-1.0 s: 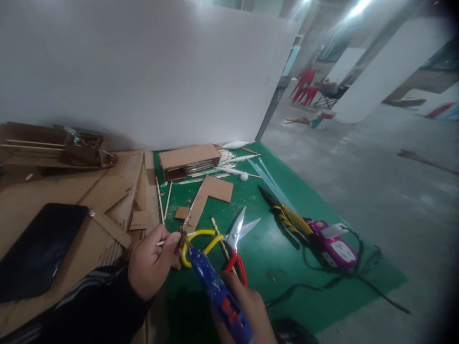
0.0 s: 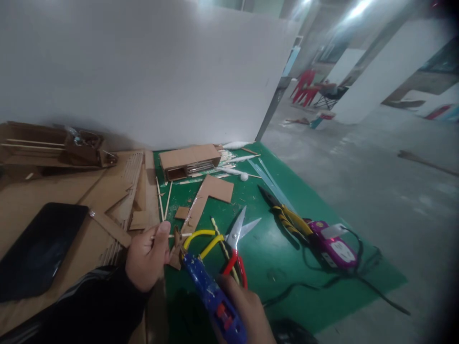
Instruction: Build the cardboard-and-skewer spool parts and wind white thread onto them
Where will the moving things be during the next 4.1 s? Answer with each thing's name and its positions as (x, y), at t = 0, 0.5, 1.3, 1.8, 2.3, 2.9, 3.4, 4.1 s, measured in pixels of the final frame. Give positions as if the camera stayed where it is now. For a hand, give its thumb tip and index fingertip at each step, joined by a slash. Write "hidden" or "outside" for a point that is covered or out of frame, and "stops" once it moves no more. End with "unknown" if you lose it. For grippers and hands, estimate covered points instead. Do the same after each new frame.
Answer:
blue hot glue gun: (212, 294) (350, 212) hidden hidden (308, 177) stops
cardboard disc spool on a skewer: (177, 238) (174, 230) (180, 230) (181, 230) (181, 234) (187, 241) (187, 247) (190, 252)
left hand: (167, 223)/(167, 253) (165, 224)/(167, 244) (169, 225)/(171, 244) (171, 225)/(171, 245) (174, 227)/(173, 247) (178, 233)/(178, 252) (183, 241)/(183, 255) (188, 246)/(187, 263)
right hand: (212, 305)/(206, 287) (316, 225)/(316, 246) unknown

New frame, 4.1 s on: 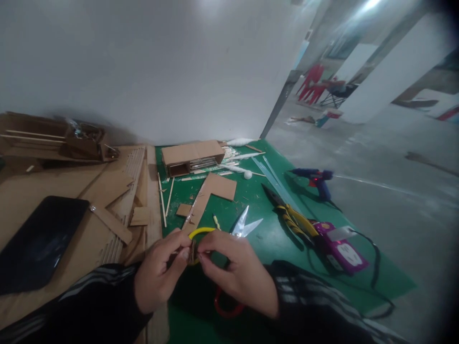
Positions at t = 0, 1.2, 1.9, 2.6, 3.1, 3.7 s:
cardboard disc spool on a skewer: (193, 252) (204, 239) (200, 243) (198, 248) stops
left hand: (190, 246)/(189, 263) (184, 239)/(185, 240) (185, 243)/(188, 242) (188, 248)/(196, 249) (189, 249)/(197, 250) (187, 246)/(194, 246)
right hand: (203, 255)/(197, 260) (211, 241)/(210, 241) (206, 246)/(205, 246) (208, 251)/(202, 251) (208, 251)/(202, 253) (211, 253)/(202, 252)

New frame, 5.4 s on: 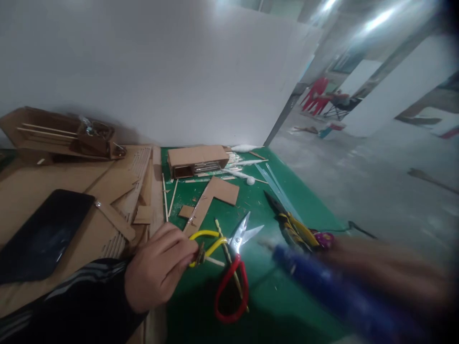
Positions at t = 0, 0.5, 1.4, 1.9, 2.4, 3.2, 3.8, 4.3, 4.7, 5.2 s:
blue hot glue gun: (341, 294) (255, 309) (249, 306) (247, 307) (246, 302) (238, 301) (237, 301) (234, 298) (235, 297) (234, 300)
cardboard disc spool on a skewer: (200, 255) (199, 257) (201, 256) (197, 249) (200, 249) (198, 246) (198, 246) (198, 246) (202, 249) (201, 250)
right hand: (344, 259)/(313, 248) (266, 289)/(252, 280) (267, 292)/(249, 279) (272, 301)/(251, 287) (268, 291)/(247, 274) (266, 290)/(244, 275) (265, 296)/(245, 279) (265, 303)/(245, 281) (262, 300)/(249, 282) (258, 301)/(247, 286)

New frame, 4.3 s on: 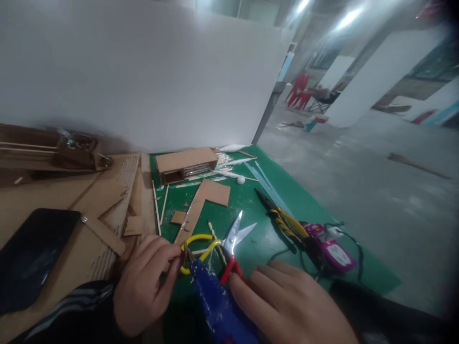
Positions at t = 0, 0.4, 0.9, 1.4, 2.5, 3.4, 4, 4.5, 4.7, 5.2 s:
blue hot glue gun: (217, 304) (217, 303) (217, 306) (214, 305) (209, 308) (211, 312) (209, 314) (207, 318) (209, 314) (206, 322)
left hand: (173, 255)/(182, 260) (176, 256)/(184, 260) (175, 260)/(183, 265) (175, 257)/(182, 263) (173, 255)/(179, 260) (172, 255)/(178, 261) (170, 254)/(175, 263) stops
right hand: (243, 306)/(229, 284) (242, 303)/(233, 284) (238, 305)/(231, 289) (239, 309)/(230, 285) (229, 302)/(224, 287) (228, 307)/(224, 287) (230, 314)/(223, 291) (231, 319)/(224, 293) (232, 314)/(223, 291) (231, 320)/(220, 292)

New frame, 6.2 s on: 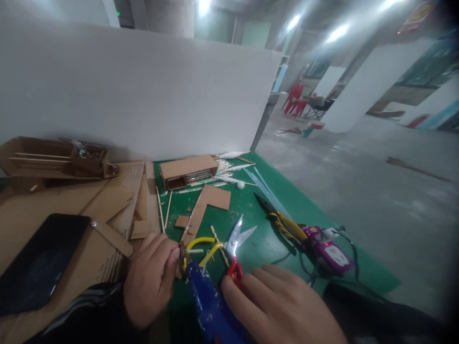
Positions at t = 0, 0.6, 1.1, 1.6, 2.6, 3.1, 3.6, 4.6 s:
blue hot glue gun: (209, 306) (209, 302) (209, 307) (207, 303) (300, 167) hidden hidden (279, 183)
cardboard disc spool on a skewer: (182, 253) (183, 255) (183, 255) (182, 255) (175, 249) (176, 256) (176, 258) (183, 263)
left hand: (175, 248)/(178, 262) (176, 249)/(176, 267) (176, 248)/(175, 269) (174, 248)/(172, 270) (168, 243)/(171, 261) (173, 245)/(170, 277) (180, 252)/(167, 279) (179, 261)/(186, 274)
right hand: (230, 299)/(221, 282) (233, 298)/(223, 285) (233, 295)/(222, 283) (232, 298)/(221, 286) (291, 169)/(293, 177) unknown

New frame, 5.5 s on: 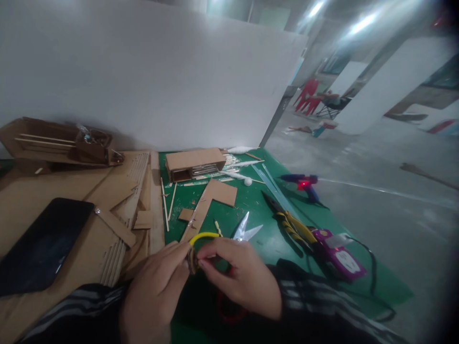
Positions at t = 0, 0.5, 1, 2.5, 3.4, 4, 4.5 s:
cardboard disc spool on a skewer: (192, 260) (195, 253) (195, 253) (171, 211) (167, 203) (166, 202) (168, 206)
left hand: (179, 264)/(191, 247) (187, 252)/(187, 267) (186, 252)/(192, 262) (167, 213)/(167, 215) (163, 206)/(163, 204) (161, 204)/(161, 204) (164, 209)/(163, 208)
right hand: (202, 261)/(196, 264) (204, 253)/(199, 253) (205, 252)/(201, 253) (219, 233)/(217, 231) (216, 247)/(206, 228) (186, 217)/(191, 210) (184, 222)/(186, 209)

